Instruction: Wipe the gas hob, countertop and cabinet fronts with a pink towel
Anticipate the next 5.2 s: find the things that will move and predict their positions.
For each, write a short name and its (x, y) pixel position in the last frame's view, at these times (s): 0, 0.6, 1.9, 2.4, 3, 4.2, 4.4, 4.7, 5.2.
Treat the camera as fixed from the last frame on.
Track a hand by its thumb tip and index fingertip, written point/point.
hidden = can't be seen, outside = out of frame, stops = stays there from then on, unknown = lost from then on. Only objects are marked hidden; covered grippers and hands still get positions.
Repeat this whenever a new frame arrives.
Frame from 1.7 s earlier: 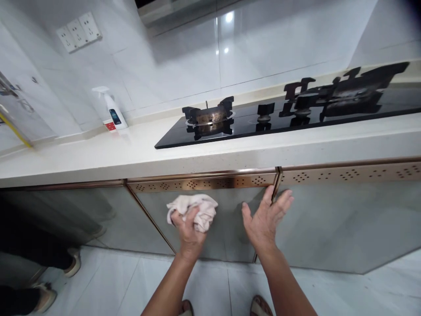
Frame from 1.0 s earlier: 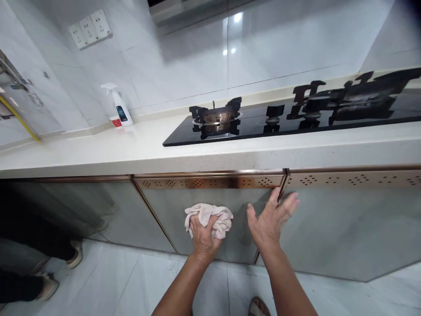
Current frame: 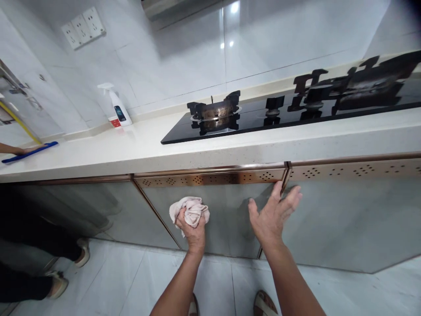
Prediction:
pink towel: (190, 212) (193, 204) (197, 204) (195, 206) (219, 219) (219, 218) (216, 214) (204, 207) (199, 207)
left hand: (200, 214)/(184, 209) (203, 210)/(190, 202) (204, 212)/(194, 204) (205, 209)/(192, 203) (227, 224)/(219, 214) (229, 226)/(222, 214) (224, 221)/(216, 212) (212, 214)/(202, 206) (208, 211)/(195, 205)

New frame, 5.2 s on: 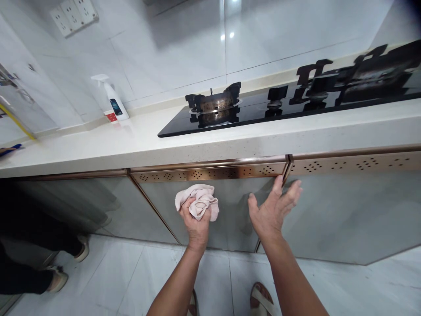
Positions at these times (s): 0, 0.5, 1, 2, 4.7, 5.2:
pink towel: (197, 202) (203, 206) (205, 207) (209, 210) hidden (247, 132)
left hand: (206, 206)/(193, 200) (212, 212)/(202, 204) (213, 213)/(203, 204) (217, 215)/(208, 206) (183, 150)/(181, 143) (179, 150)/(179, 141)

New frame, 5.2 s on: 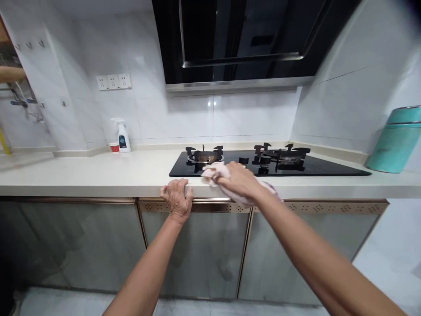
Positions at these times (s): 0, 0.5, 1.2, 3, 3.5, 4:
pink towel: (232, 183) (220, 183) (206, 184) (169, 187) (178, 190) (236, 188)
left hand: (189, 188)/(188, 181) (185, 188)/(181, 180) (225, 194)/(213, 179) (171, 183)/(167, 173) (178, 183)/(172, 177) (250, 190)/(240, 170)

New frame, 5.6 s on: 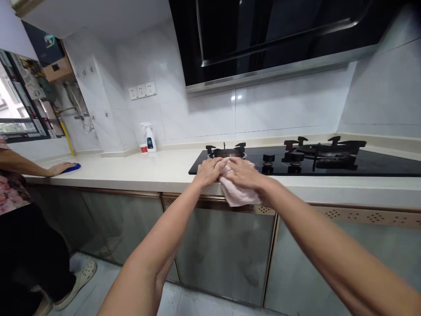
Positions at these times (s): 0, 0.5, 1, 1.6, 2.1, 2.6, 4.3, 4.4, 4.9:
pink towel: (237, 184) (280, 184) (342, 188) (224, 188) (233, 187) (226, 186) (189, 182) (177, 182) (181, 188)
left hand: (225, 161)/(225, 162) (223, 161)/(219, 159) (229, 163)/(224, 163) (221, 159)/(219, 158) (235, 175)/(229, 169) (238, 198)/(231, 175) (192, 186)/(191, 169) (181, 184)/(178, 169) (191, 189)/(184, 172)
right hand: (224, 173)/(223, 165) (259, 173)/(258, 167) (336, 170)/(339, 170) (212, 171)/(214, 166) unknown

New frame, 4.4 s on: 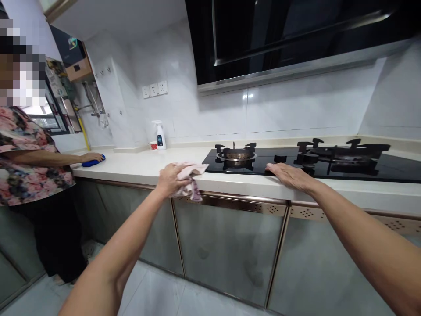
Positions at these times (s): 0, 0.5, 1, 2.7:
pink towel: (187, 178) (190, 184) (260, 185) (383, 204)
left hand: (190, 180)/(188, 165) (200, 185)/(194, 169) (279, 195)/(270, 162) (214, 165)/(208, 167)

